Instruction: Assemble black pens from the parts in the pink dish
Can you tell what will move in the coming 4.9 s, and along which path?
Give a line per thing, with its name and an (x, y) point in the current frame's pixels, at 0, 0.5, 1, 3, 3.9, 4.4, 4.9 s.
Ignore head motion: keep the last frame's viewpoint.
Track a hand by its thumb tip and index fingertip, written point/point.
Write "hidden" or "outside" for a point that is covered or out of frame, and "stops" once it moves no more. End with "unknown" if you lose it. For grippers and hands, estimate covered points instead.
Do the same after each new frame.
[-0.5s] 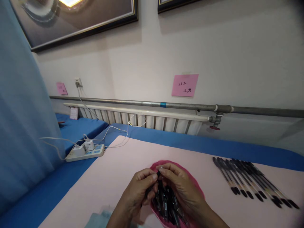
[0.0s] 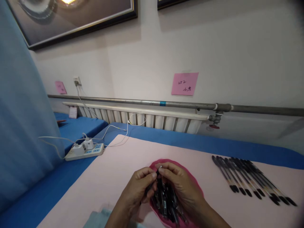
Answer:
black pen: (156, 177) (157, 177) (144, 176) (218, 185) (225, 176) stops
left hand: (158, 172)/(155, 180) (161, 171)/(156, 180) (149, 166)/(149, 170) (163, 179)/(161, 172) (158, 176)/(158, 173) (147, 169)/(147, 172) (154, 175)/(157, 176)
right hand: (159, 168)/(157, 168) (160, 167)/(158, 169) (182, 207)/(178, 209) (235, 217)/(229, 211) (230, 188)/(227, 192) (215, 201)/(218, 212) (209, 193)/(208, 200)

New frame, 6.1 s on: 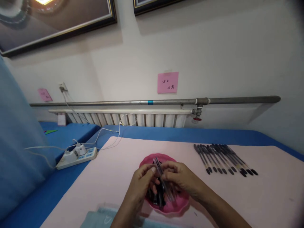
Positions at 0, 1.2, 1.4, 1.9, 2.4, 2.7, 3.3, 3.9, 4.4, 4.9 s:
black pen with clear barrel: (159, 177) (156, 182) (156, 187) (153, 180) (145, 176) (150, 176) (151, 174) (150, 181) (132, 167) (126, 170)
thin black ink refill: hidden (161, 172) (165, 169) (180, 153) (174, 155) (171, 160) (172, 159) (165, 166) hidden hidden
left hand: (156, 167)/(158, 168) (160, 172)/(164, 175) (161, 174)/(164, 180) (155, 175)/(158, 175) (151, 177)/(149, 172) (155, 181)/(152, 176) (154, 179)/(151, 175) (152, 180)/(154, 181) (134, 160)/(135, 158) (125, 161)/(127, 158)
right hand: (163, 175)/(159, 172) (165, 161)/(164, 165) (171, 155)/(172, 160) (189, 146)/(192, 150) (186, 146)/(187, 148) (185, 147)/(185, 150) (188, 147)/(185, 149) (174, 154)/(173, 161) (163, 169)/(160, 173) (150, 175)/(148, 181)

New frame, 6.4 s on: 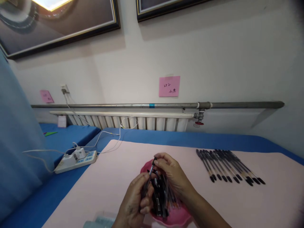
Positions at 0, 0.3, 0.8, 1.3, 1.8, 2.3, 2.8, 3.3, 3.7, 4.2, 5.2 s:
black pen with clear barrel: (148, 177) (146, 179) (144, 181) (126, 172) (128, 168) (129, 168) (131, 167) (132, 167) stops
left hand: (150, 172)/(154, 176) (146, 171)/(149, 180) (141, 168)/(148, 174) (125, 167)/(127, 164) (126, 164)/(126, 162) (133, 167)/(131, 164) (134, 167)/(132, 163) (135, 167)/(132, 164) (135, 167)/(133, 164) (136, 166)/(133, 165) (137, 166)/(134, 167)
right hand: (155, 160)/(155, 157) (151, 164)/(151, 158) (146, 171)/(145, 165) (160, 164)/(158, 166) (152, 183)/(148, 186) (150, 178)/(148, 183) (148, 172)/(143, 174) (148, 171)/(144, 173) (148, 173)/(145, 175) (149, 174)/(147, 180) (148, 176)/(147, 183)

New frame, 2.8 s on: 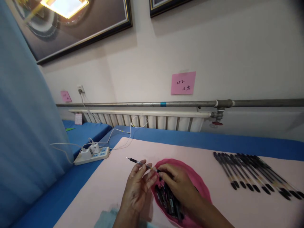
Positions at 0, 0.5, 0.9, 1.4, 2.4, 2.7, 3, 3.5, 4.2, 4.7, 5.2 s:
black pen with clear barrel: (143, 165) (144, 165) (145, 166) (145, 166) (145, 167) (145, 167) (145, 168) (137, 167) (142, 169) (163, 174) (164, 174)
black pen end plug: (159, 171) (159, 171) (160, 171) (160, 172) (159, 174) (159, 175) (158, 177) hidden hidden hidden hidden
silver pen tip cone: hidden hidden hidden hidden hidden hidden hidden hidden hidden (172, 158) (167, 164)
left hand: (147, 165)/(144, 161) (148, 165)/(145, 162) (147, 165)/(145, 162) (148, 165)/(145, 163) (149, 165)/(146, 165) (150, 165)/(147, 165) (148, 165)/(146, 164) (140, 162)/(142, 161) (144, 164)/(147, 164) (165, 172)/(168, 177) (165, 172)/(168, 178)
right hand: (161, 171)/(156, 173) (161, 170)/(157, 173) (161, 172)/(158, 174) (162, 174)/(160, 179) (161, 175)/(160, 183) (161, 177)/(160, 184) (163, 176)/(162, 181) (173, 173)/(169, 178) (166, 189)/(164, 190) (172, 157)/(170, 156) (166, 161)/(164, 158)

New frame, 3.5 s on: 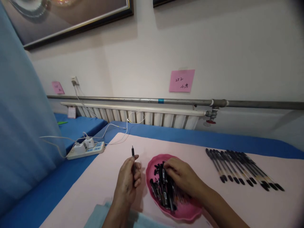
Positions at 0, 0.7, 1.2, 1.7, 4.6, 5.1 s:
black pen with clear barrel: (133, 161) (138, 164) (159, 169) stops
silver pen tip cone: hidden hidden (168, 153) (163, 158) stops
left hand: (136, 157)/(138, 156) (141, 158)/(143, 159) (161, 166)/(163, 171) (162, 167)/(163, 172) (160, 168)/(163, 168) (160, 167)/(165, 172)
right hand: (168, 168)/(165, 172) (161, 182)/(159, 184) (168, 152)/(166, 151) (163, 156)/(161, 154) (163, 158)/(162, 158) (163, 158)/(160, 155)

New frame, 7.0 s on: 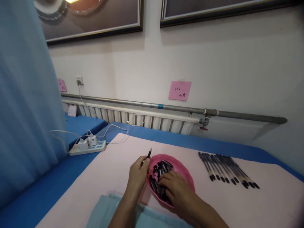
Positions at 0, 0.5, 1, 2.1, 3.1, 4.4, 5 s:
black pen with clear barrel: (148, 158) (153, 160) (229, 224) outside (243, 206) (255, 219) (255, 219)
silver pen tip cone: (151, 149) (156, 152) (226, 210) hidden hidden hidden hidden
clear and black pen cap: hidden hidden (260, 222) outside (242, 199) (246, 198) (246, 198)
left hand: (150, 158)/(152, 160) (156, 160)/(156, 164) (232, 227)/(217, 221) outside (246, 213)/(230, 199) (199, 183)/(196, 183) (178, 179)/(177, 183)
right hand: (167, 191)/(158, 190) (169, 179)/(161, 176) (264, 220)/(249, 212) outside (297, 220)/(283, 212) (289, 221)/(275, 218) (292, 226)/(278, 223)

